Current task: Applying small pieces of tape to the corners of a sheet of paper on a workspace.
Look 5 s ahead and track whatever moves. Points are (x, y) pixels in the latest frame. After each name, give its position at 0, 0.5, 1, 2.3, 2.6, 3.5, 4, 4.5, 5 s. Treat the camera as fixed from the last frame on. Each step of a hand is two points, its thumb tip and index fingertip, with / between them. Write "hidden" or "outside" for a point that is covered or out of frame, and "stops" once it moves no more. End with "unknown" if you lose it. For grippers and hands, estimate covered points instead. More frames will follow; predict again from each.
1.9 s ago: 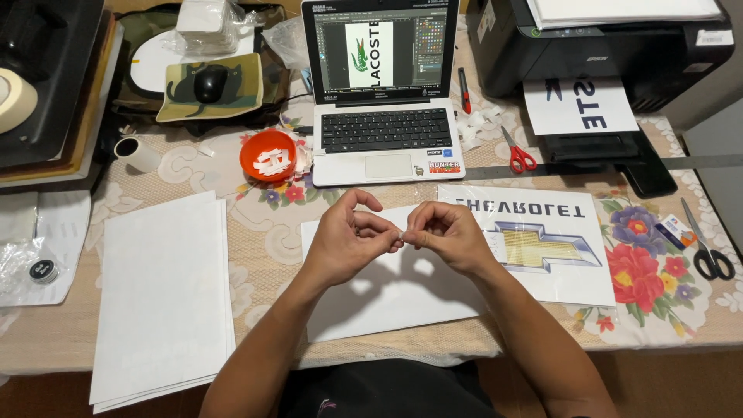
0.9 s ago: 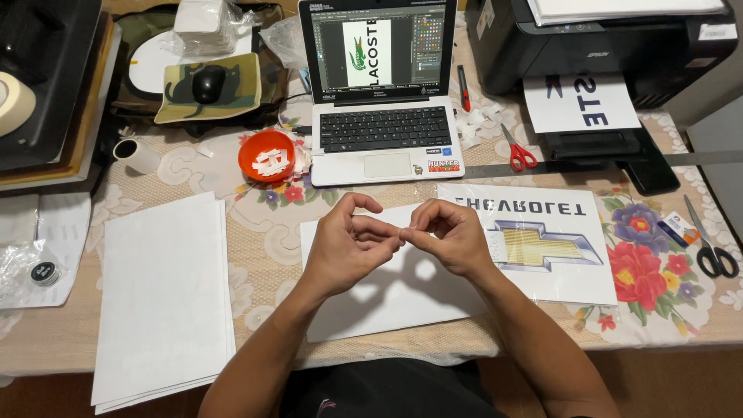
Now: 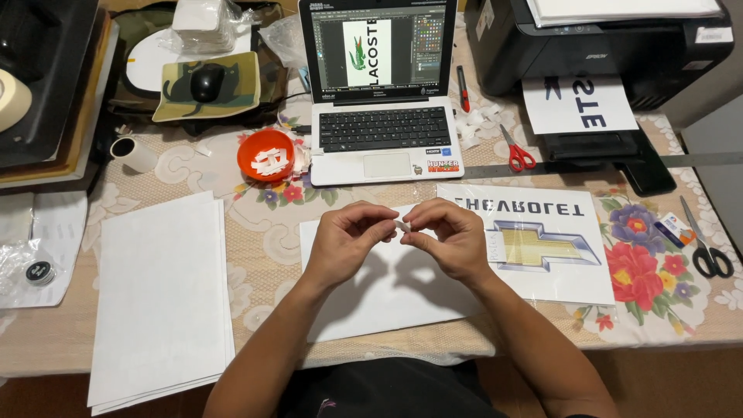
right hand: (401, 238)/(414, 227) (405, 225)/(417, 220) (406, 222)/(418, 212) (405, 216)/(410, 219) (406, 214)/(412, 215) (412, 216)/(429, 217) (415, 216)/(433, 193) (408, 226)/(429, 195) (425, 211)/(441, 196)

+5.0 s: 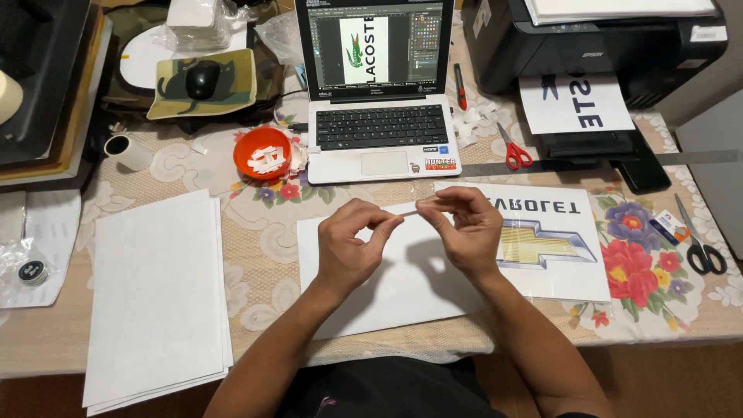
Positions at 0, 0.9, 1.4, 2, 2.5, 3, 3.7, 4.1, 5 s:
small piece of tape: (409, 212) (397, 221) (399, 223) (396, 228) (401, 229) (396, 228) hidden hidden hidden
left hand: (397, 216)/(394, 220) (393, 238)/(391, 211) (389, 216)/(395, 222) (393, 217)/(393, 223) (396, 214)/(394, 226) (393, 213)/(391, 226) (278, 144)/(283, 149) (261, 148)/(252, 137) (368, 260)/(362, 219)
right hand: (423, 209)/(439, 194) (406, 223)/(412, 221) (407, 222)/(404, 228) (398, 237)/(402, 239) (399, 241)/(398, 235) (398, 230)/(397, 236) (395, 231)/(386, 235) (391, 233)/(387, 231) (408, 249)/(415, 192)

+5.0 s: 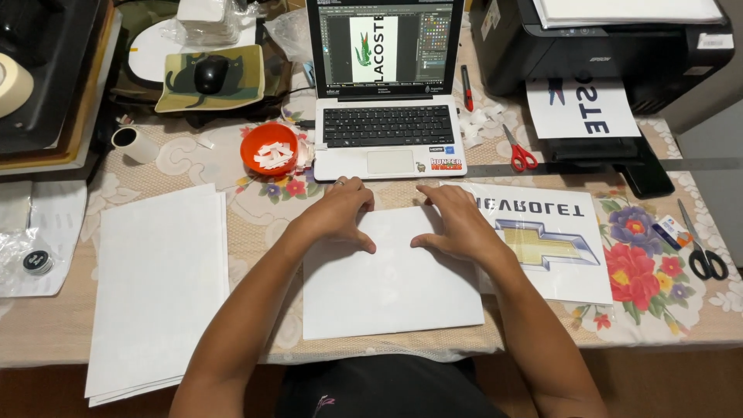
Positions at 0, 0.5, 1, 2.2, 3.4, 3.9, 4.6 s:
white paper sheet: (391, 271) (398, 236) (411, 203) (296, 202) (303, 201) (311, 205) (302, 182)
left hand: (372, 257)/(367, 216) (313, 203)/(299, 172) (342, 261)/(359, 257) (388, 253)/(388, 230) (407, 243)/(394, 223) (411, 251)/(397, 235) (378, 232)/(368, 229)
right hand: (412, 246)/(421, 190) (458, 193)/(465, 167) (499, 167)/(502, 155) (407, 234)/(429, 228) (414, 229)/(435, 216) (414, 226)/(424, 225) (403, 244)/(416, 241)

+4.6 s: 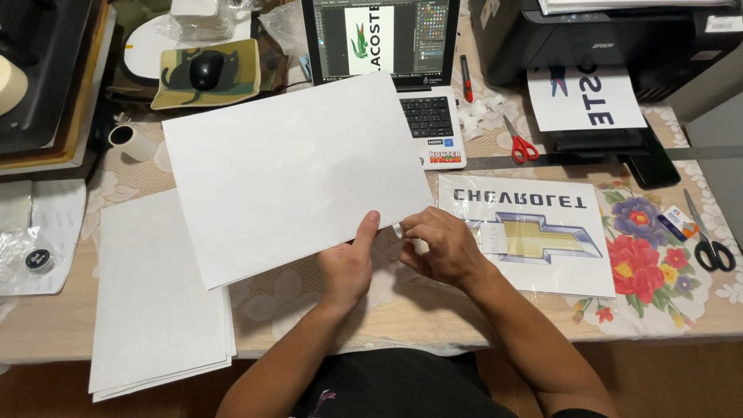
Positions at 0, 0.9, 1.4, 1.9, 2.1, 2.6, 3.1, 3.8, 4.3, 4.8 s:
white paper sheet: (297, 178) (337, 179) (323, 214) (360, 255) stops
small white tape backing strip: hidden hidden (477, 160) (461, 174) (451, 179) (432, 189) (407, 202) (403, 211) (400, 210) (404, 203)
left hand: (376, 227)/(366, 224) (381, 249)/(360, 230) (375, 272)/(338, 313) (393, 299)/(396, 304) (391, 325)/(404, 330) (333, 261)/(332, 232) (302, 155)/(306, 143) (316, 144)/(320, 143) (313, 107)/(313, 104) (389, 186)/(385, 178)
right hand: (401, 239)/(413, 236) (413, 214)/(421, 208) (468, 174)/(477, 165) (452, 193)/(463, 174) (445, 198)/(455, 176) (428, 206)/(435, 178) (408, 217)/(415, 192) (401, 223)/(407, 218) (407, 215)/(405, 206) (412, 207)/(408, 197)

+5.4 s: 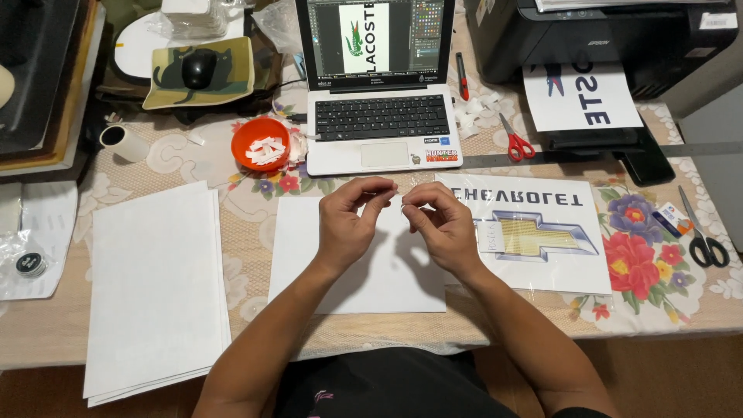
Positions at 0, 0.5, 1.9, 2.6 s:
left hand: (391, 192)/(392, 184) (397, 200)/(405, 192) (402, 206)/(398, 200) (399, 207)/(399, 201)
right hand: (407, 205)/(404, 202) (404, 207)/(405, 204) (410, 206)/(415, 208) (408, 210)/(417, 213)

